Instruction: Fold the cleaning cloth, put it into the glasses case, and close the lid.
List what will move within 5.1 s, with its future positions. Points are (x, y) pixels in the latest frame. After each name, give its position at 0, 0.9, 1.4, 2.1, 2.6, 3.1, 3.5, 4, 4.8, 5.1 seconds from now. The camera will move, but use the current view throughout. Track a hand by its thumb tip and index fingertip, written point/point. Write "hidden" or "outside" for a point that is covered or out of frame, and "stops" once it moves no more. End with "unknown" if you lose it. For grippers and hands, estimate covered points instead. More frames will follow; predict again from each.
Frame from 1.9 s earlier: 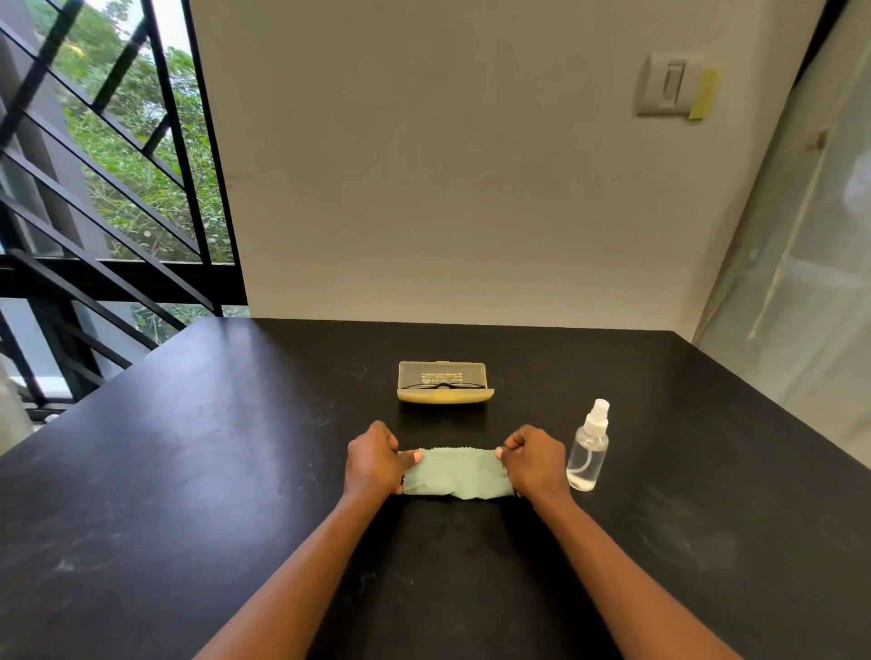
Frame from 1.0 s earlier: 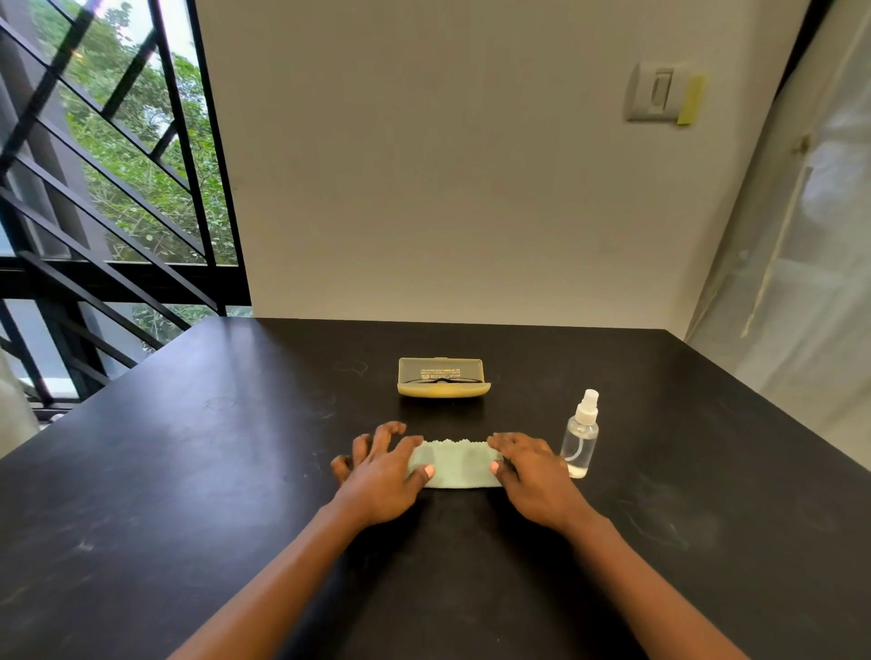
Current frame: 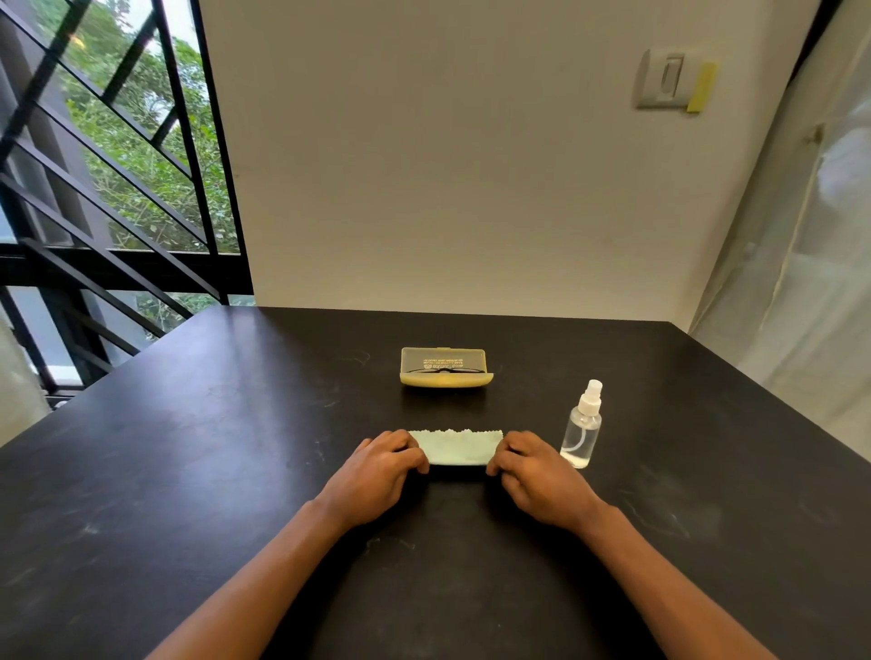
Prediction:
left hand: (413, 458)/(432, 460) (415, 438)/(406, 433) (414, 438)/(419, 433) (422, 447)/(425, 443) (413, 429)/(413, 424) (412, 427)/(414, 426) (406, 427)/(409, 429) (420, 436)/(392, 431) (416, 422)/(403, 418) (435, 416)/(416, 400)
right hand: (496, 470)/(486, 472) (497, 442)/(498, 439) (495, 445)/(489, 437) (494, 456)/(482, 449) (496, 433)/(487, 432) (494, 432)/(491, 432) (497, 433)/(494, 431) (482, 460)/(448, 424) (465, 465)/(445, 421) (469, 449)/(456, 421)

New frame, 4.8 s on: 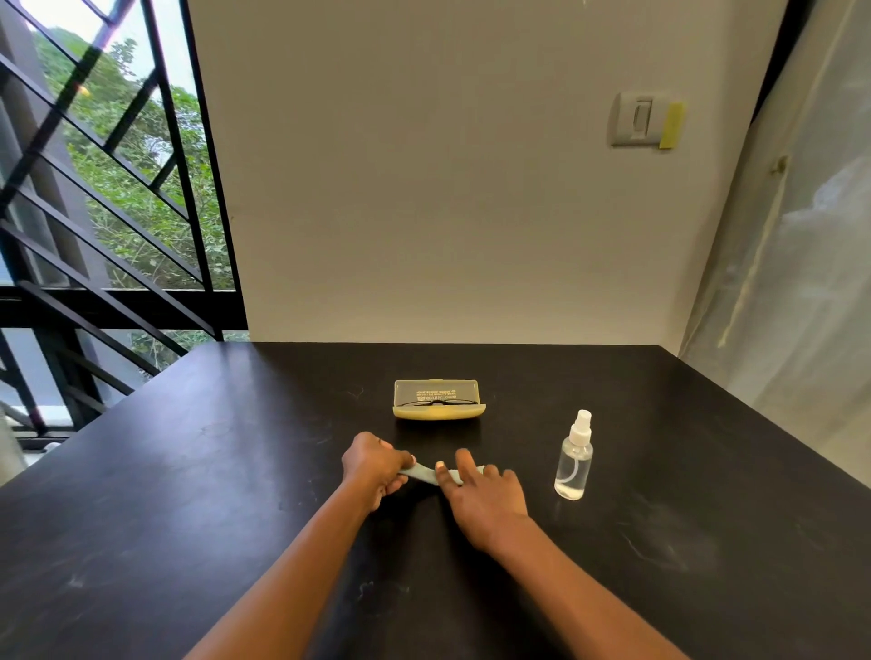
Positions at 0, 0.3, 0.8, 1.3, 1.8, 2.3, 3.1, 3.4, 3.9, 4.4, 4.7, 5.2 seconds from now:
light green cleaning cloth: (435, 476) (435, 477) (455, 474) (463, 473) (466, 476) (460, 476) (460, 473) (459, 449) (443, 437) (442, 382) (439, 385) (439, 406)
left hand: (410, 456)/(397, 452) (428, 450)/(409, 435) (453, 424)/(457, 433) (445, 466)/(451, 458) (448, 468)/(453, 461) (442, 461)/(424, 470) (459, 451)/(457, 451) (454, 436)/(453, 424) (436, 428)/(432, 422) (425, 380)/(427, 371) (424, 381)/(428, 376) (427, 400)/(427, 398)
right hand: (459, 500)/(439, 455) (463, 484)/(450, 455) (463, 439)/(463, 441) (479, 465)/(480, 454) (486, 466)/(483, 460) (471, 459)/(480, 466) (465, 466)/(471, 470) (454, 424)/(455, 447) (444, 430)/(445, 423) (453, 381)/(451, 371) (450, 387)/(448, 377) (452, 401)/(451, 398)

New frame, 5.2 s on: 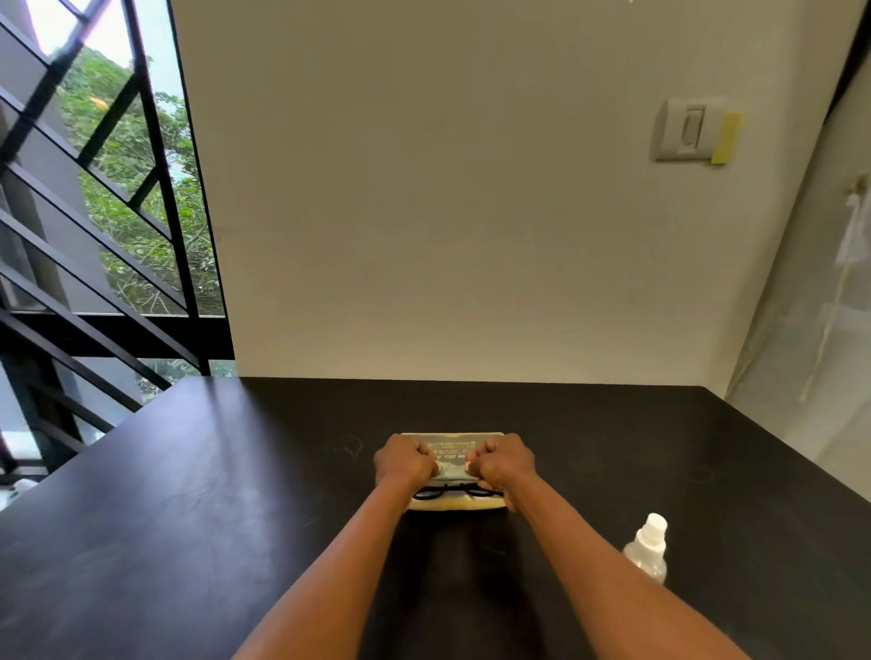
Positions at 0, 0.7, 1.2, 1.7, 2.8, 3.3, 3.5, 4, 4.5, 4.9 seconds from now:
yellow glasses case: (456, 482) (456, 482) (456, 482) (447, 488) (451, 490) (452, 491) (450, 495) (454, 502) (454, 515) (457, 543)
left hand: (439, 467)/(439, 465) (437, 470)/(435, 465) (398, 488)/(408, 483) (393, 491)/(409, 483) (445, 494)/(442, 449) (444, 494)/(442, 451) (442, 498)/(438, 457) (415, 485)/(409, 470) (412, 505)/(394, 493) (411, 527)/(395, 517)
right hand: (470, 467)/(469, 466) (477, 437)/(471, 416) (489, 435)/(481, 421) (477, 494)/(474, 455) (473, 506)/(461, 459) (470, 528)/(464, 482) (467, 500)/(460, 475) (488, 484)/(497, 471) (510, 497)/(516, 488) (523, 520)/(521, 515)

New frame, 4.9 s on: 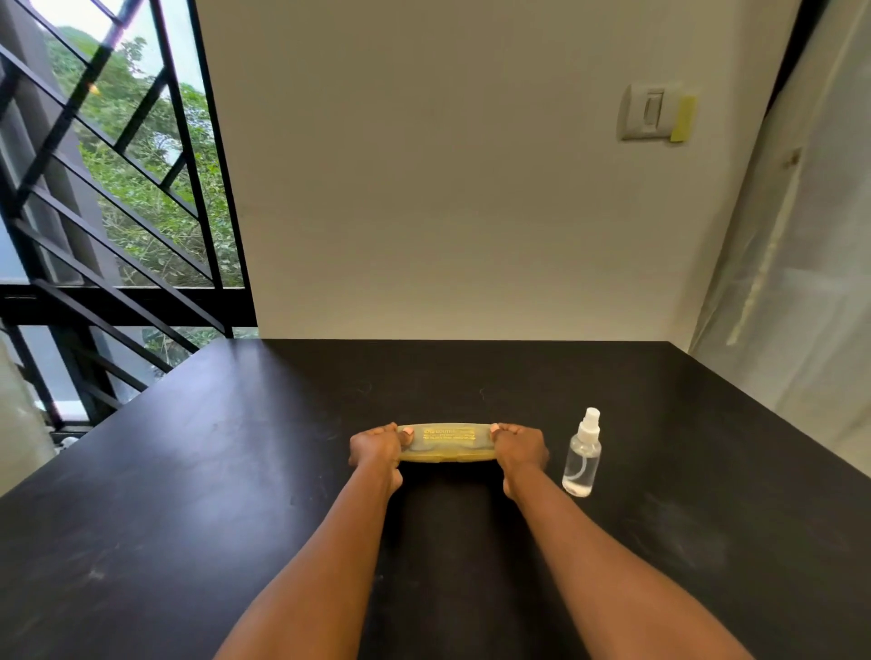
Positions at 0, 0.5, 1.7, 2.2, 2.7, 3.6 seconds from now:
yellow glasses case: (448, 442) (451, 462) (456, 470) stops
small clear spray bottle: (582, 456) (582, 456) (582, 456) (582, 456) (575, 451) (525, 440)
left hand: (413, 435)/(400, 430) (415, 451)/(401, 446) (408, 451)/(411, 451) (560, 466)/(563, 455) (575, 453)/(560, 429) (527, 441)/(515, 423)
right hand: (500, 428)/(499, 427) (510, 445)/(507, 444) (541, 463)/(530, 473) (613, 463)/(607, 458) (590, 445)/(585, 429) (539, 437)/(532, 422)

